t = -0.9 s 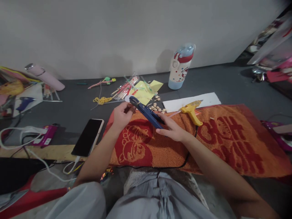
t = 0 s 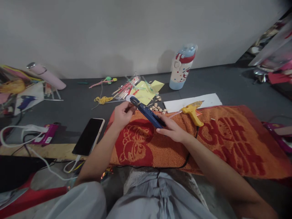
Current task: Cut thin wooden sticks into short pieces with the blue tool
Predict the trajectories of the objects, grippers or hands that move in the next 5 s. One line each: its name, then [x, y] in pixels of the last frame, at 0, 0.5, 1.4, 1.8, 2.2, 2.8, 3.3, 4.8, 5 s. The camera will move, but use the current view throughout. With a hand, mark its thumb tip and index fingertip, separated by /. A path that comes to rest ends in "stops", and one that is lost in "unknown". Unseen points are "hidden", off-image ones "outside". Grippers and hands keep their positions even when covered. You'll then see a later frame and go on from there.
blue cutting pliers: [146, 112] [147, 109] [146, 107] [146, 107] [146, 108] [149, 106] [145, 111] stops
thin wooden stick: hidden [131, 106] [126, 109] [126, 109] [126, 110] [129, 107] hidden hidden hidden
left hand: [136, 107]/[134, 110] [136, 106]/[135, 106] [158, 121]/[153, 115] [158, 120]/[153, 116] [157, 120]/[153, 115] [147, 115]/[144, 111] [132, 110]/[135, 109] [137, 107]/[137, 111] [138, 106]/[136, 113]
right hand: [155, 130]/[151, 116] [155, 126]/[153, 113] [152, 127]/[149, 115] [153, 127]/[149, 115] [152, 127]/[149, 115] [155, 124]/[153, 113] [152, 130]/[150, 118] stops

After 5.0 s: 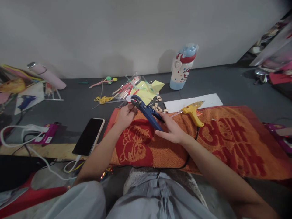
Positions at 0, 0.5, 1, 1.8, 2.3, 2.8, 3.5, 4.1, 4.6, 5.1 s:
right hand: [154, 132]/[153, 113] [156, 131]/[154, 113] [156, 129]/[154, 113] [156, 130]/[154, 113] [156, 129]/[153, 113] [155, 126]/[152, 115] [154, 129]/[152, 115] [156, 128]/[153, 114] [154, 128]/[152, 120] [153, 127]/[151, 120]

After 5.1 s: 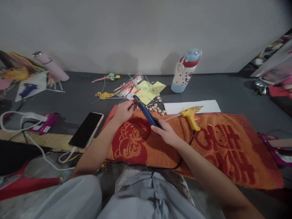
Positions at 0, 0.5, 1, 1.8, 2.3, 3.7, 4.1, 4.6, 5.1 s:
blue cutting pliers: [146, 111] [153, 108] [154, 104] [151, 105] [150, 105] [150, 104] [149, 107] [144, 112] [144, 113]
thin wooden stick: [130, 106] [134, 100] [134, 96] [130, 98] [130, 100] [131, 99] [133, 101] hidden hidden
left hand: [135, 105]/[135, 108] [149, 118]/[150, 115] [154, 117]/[151, 105] [155, 121]/[156, 111] [154, 119]/[155, 112] [152, 117]/[152, 115] [136, 105]/[137, 98] [135, 103]/[137, 106] [136, 105]/[137, 102]
right hand: [150, 126]/[149, 120] [155, 119]/[154, 121] [155, 120]/[152, 114] [152, 125]/[150, 112] [152, 124]/[149, 113] [152, 123]/[150, 113] [150, 124]/[149, 115] [147, 129]/[147, 119] [147, 133]/[147, 122]

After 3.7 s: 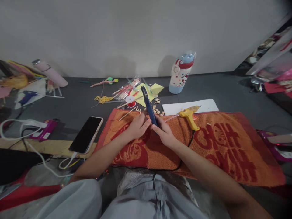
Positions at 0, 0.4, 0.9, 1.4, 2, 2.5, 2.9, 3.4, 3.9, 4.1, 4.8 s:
blue cutting pliers: [149, 106] [147, 109] [143, 114] [143, 116] [141, 117] [144, 114] stops
left hand: [151, 119]/[151, 117] [135, 108]/[136, 101] [134, 106]/[136, 108] [135, 108]/[135, 105] [131, 111]/[132, 108] [136, 106]/[132, 109] stops
right hand: [152, 125]/[149, 115] [150, 126]/[148, 117] [147, 131]/[146, 121] [147, 135]/[146, 124] [148, 139]/[145, 122] [147, 133]/[148, 118] [148, 134]/[150, 116] [150, 131]/[149, 116] stops

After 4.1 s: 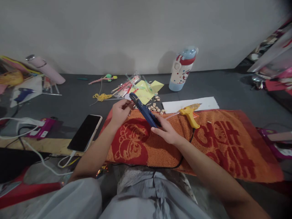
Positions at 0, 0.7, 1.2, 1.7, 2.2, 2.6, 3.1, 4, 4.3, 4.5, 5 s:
blue cutting pliers: [144, 110] [144, 110] [144, 111] [144, 110] [147, 107] [146, 104] [145, 105] [144, 105] [145, 104] [151, 108] [159, 105]
thin wooden stick: hidden hidden [126, 106] [127, 105] [128, 103] [127, 102] [126, 104] [130, 114] [130, 114] [130, 114] [139, 113]
left hand: [136, 102]/[133, 107] [135, 103]/[133, 109] [133, 103]/[132, 110] [132, 103]/[131, 110] [137, 104]/[131, 107] [154, 118]/[152, 112] [153, 118]/[151, 115] [153, 118]/[151, 115] [154, 116]/[152, 114] [150, 113]/[151, 116] [139, 112]/[139, 113]
right hand: [150, 128]/[149, 114] [150, 129]/[149, 114] [150, 128]/[149, 115] [150, 127]/[148, 117] [151, 123]/[149, 115] [151, 122]/[147, 115] [150, 123]/[147, 116] [151, 122]/[147, 118] [150, 121]/[148, 117] [157, 115]/[152, 119] [167, 108]/[157, 114]

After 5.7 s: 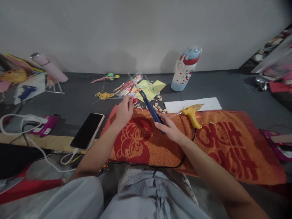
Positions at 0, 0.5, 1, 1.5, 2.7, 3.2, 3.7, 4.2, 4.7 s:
blue cutting pliers: [151, 109] [148, 110] [148, 109] [148, 108] [148, 110] [149, 107] [148, 103] stops
left hand: [132, 100]/[133, 100] [132, 104]/[136, 101] [133, 106]/[137, 102] [135, 105]/[138, 105] [135, 105]/[137, 104] [136, 104]/[136, 101] [157, 119]/[156, 113] [158, 120]/[154, 115] [158, 119]/[154, 116]

